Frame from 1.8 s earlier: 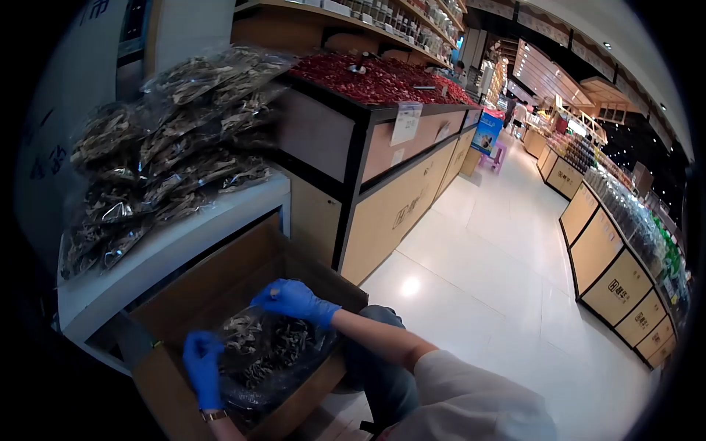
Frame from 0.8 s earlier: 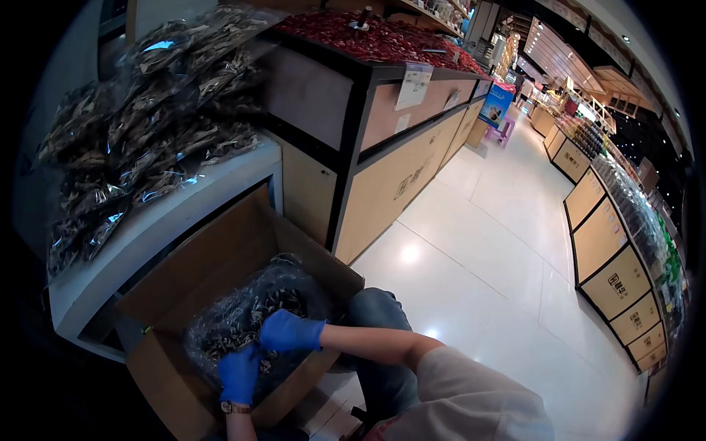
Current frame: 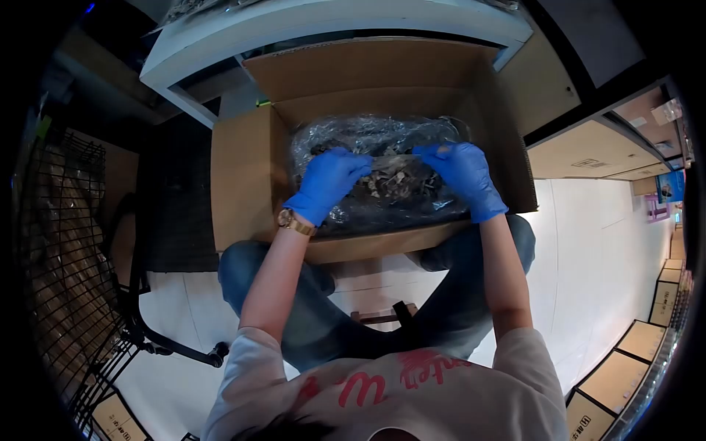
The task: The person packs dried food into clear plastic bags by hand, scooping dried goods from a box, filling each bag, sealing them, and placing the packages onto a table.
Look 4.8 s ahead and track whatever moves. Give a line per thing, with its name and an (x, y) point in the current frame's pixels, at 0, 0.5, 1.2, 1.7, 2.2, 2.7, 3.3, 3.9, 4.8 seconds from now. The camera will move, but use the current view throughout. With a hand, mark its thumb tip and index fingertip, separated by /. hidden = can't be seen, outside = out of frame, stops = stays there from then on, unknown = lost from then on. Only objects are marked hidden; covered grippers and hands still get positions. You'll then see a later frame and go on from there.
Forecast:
clear zip bag full of dried mushrooms: (390, 180) (396, 186) (393, 193) (393, 195) (402, 199) (398, 197) (404, 198) (390, 201) (383, 209)
left hand: (367, 175)/(370, 166) (379, 177)/(382, 171) (382, 187)/(382, 180) (387, 189)/(384, 182) (392, 194)/(389, 191) (386, 190)/(387, 184) (395, 197)/(396, 187) (377, 197)/(380, 189) (363, 211)/(368, 201)
right hand: (425, 158)/(424, 160) (418, 185)/(414, 178) (403, 192)/(409, 189) (401, 184)/(405, 179) (409, 190)/(414, 188) (412, 188)/(416, 186) (412, 193)/(417, 189) (401, 195)/(406, 192) (403, 204)/(410, 198)

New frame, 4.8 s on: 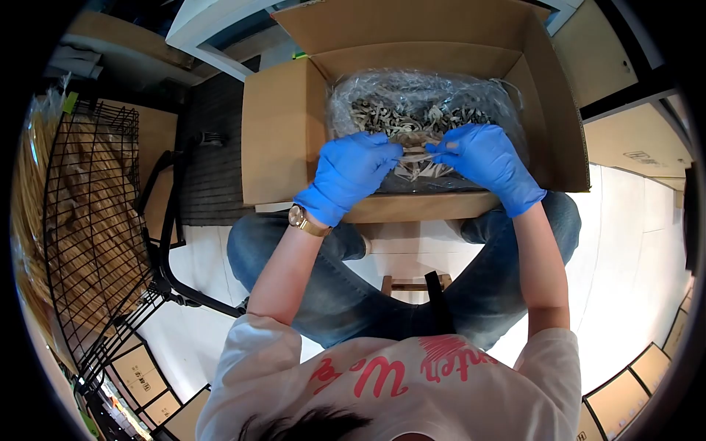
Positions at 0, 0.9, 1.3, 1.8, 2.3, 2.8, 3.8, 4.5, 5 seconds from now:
clear zip bag full of dried mushrooms: (415, 163) (417, 167) (427, 156) (423, 166) (421, 156) (423, 145) (416, 131) (428, 135) (409, 95)
left hand: (391, 163)/(398, 152) (415, 158)/(408, 151) (412, 152)/(410, 145) (416, 160)/(415, 150) (405, 149)/(403, 143) (389, 136)/(386, 130) (397, 127)/(404, 109) unknown
right hand: (439, 159)/(447, 153) (427, 157)/(429, 151) (445, 145)/(446, 141) (434, 153)/(432, 150) (437, 150)/(439, 147) (463, 129)/(464, 119) (437, 139)/(428, 92) (426, 142)/(415, 109) (457, 105)/(450, 72)

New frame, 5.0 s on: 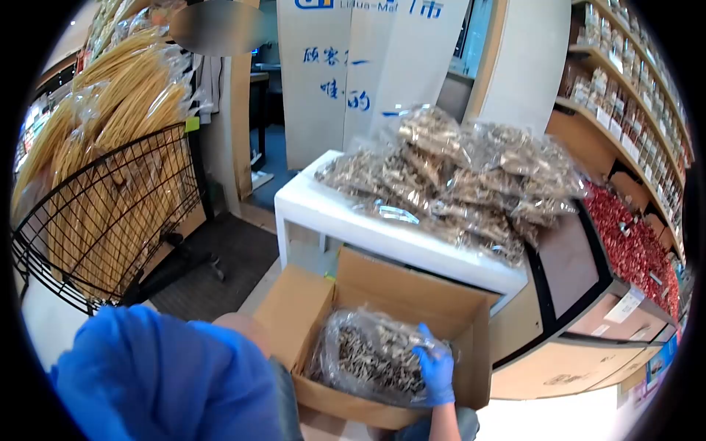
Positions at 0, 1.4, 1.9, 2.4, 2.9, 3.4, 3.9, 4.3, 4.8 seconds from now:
clear zip bag full of dried mushrooms: (395, 340) (390, 295) (367, 150) (453, 130) (473, 131) (470, 131) stops
left hand: (346, 401)/(308, 369) (344, 307)/(361, 299) (277, 265)/(301, 256) (309, 274)/(331, 271) (338, 292)/(352, 288) (346, 298)/(361, 295) (357, 309)/(369, 303) (362, 310)/(373, 304) (365, 312)/(378, 307)
right hand: (416, 351)/(419, 335) (407, 349)/(402, 331) (410, 195)/(400, 194) (488, 146)/(476, 148) (468, 163)/(448, 130) (463, 145)/(449, 115) (469, 163)/(446, 135) (466, 153)/(445, 125) (459, 180)/(432, 149)

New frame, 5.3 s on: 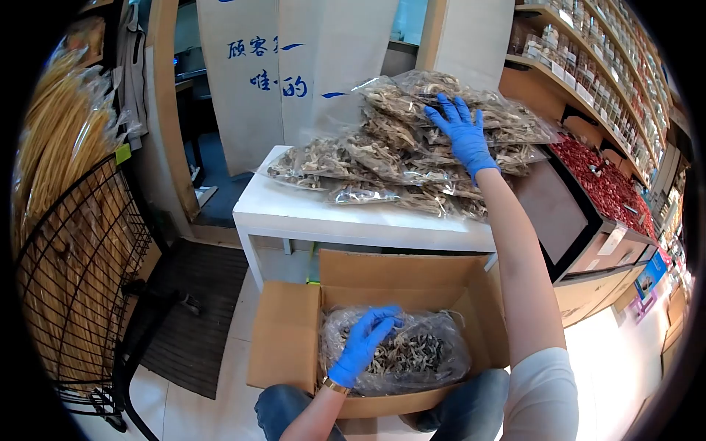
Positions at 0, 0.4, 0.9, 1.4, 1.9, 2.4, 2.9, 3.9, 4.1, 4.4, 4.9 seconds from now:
left hand: (391, 323)/(397, 311) (393, 323)/(397, 311) (392, 321)/(399, 310) (395, 324)/(401, 311) (397, 322)/(403, 313) (364, 303)/(376, 299) (390, 318)/(396, 315) (402, 329)/(409, 325) (389, 321)/(397, 316) (364, 301)/(367, 295) (315, 276)/(316, 261)
right hand: (460, 134)/(427, 108) (458, 131)/(425, 105) (459, 180)/(431, 155) (458, 182)/(447, 150) (463, 192)/(447, 161) (435, 331)/(424, 322) (455, 307)/(452, 301) (453, 294)/(453, 290) (437, 315)/(438, 304) (415, 343)/(410, 333) (424, 373)/(415, 362)

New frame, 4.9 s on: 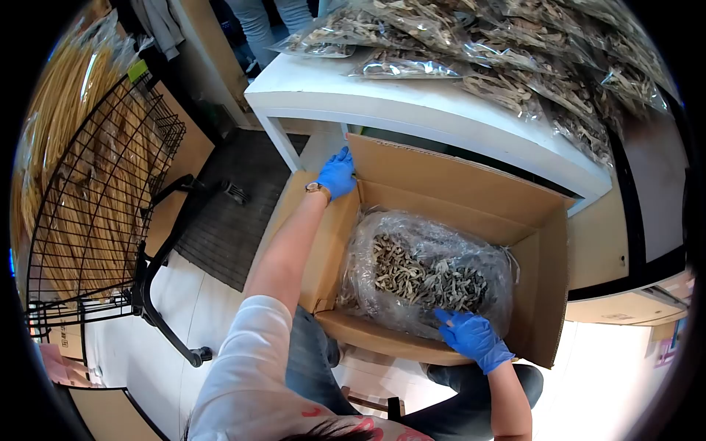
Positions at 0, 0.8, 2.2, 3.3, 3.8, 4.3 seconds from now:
clear zip bag: hidden (387, 262) (414, 291) (419, 296) (455, 298) (450, 328)
left hand: (352, 168)/(356, 151) (431, 322)/(430, 313) (429, 308)/(428, 305) (413, 284)/(404, 283) (441, 380)/(445, 377) (433, 366)/(467, 309)
right hand: (441, 330)/(438, 311) (421, 286)/(428, 259) (425, 290)/(419, 291) (416, 311)/(409, 302) (447, 269)/(424, 261) (399, 316)/(405, 287)

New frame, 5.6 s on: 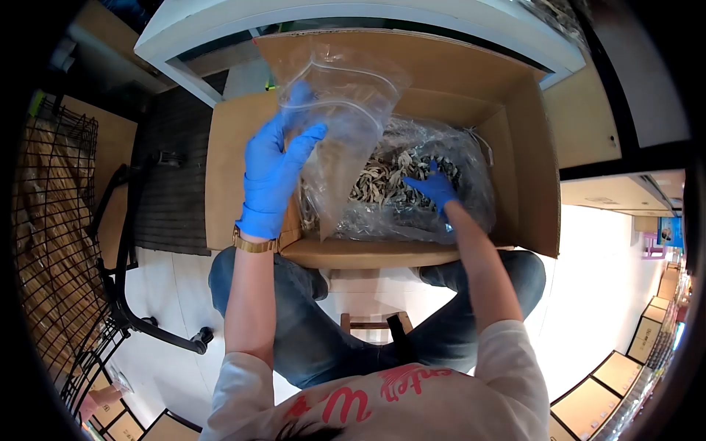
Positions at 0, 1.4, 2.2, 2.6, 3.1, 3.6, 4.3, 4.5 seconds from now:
clear zip bag: (340, 138) (358, 138) (368, 158) (384, 156) (418, 190) (406, 175) (410, 176) (412, 178)
handful of dried mushrooms: hidden hidden (472, 124) (508, 113) (553, 125) (490, 126) (476, 128) (463, 140)
left hand: (320, 130)/(303, 93) (342, 139)/(321, 98) (352, 149)/(335, 106) (366, 157)/(352, 114) (408, 189)/(401, 145) (393, 173)/(378, 136) (396, 177)/(382, 135) (396, 180)/(385, 138)
right hand: (405, 187)/(429, 162) (393, 177)/(403, 164) (437, 136)/(455, 115) (497, 104)/(513, 89) (557, 115)/(568, 101) (448, 135)/(472, 90) (443, 164)/(448, 100) (441, 182)/(443, 116)

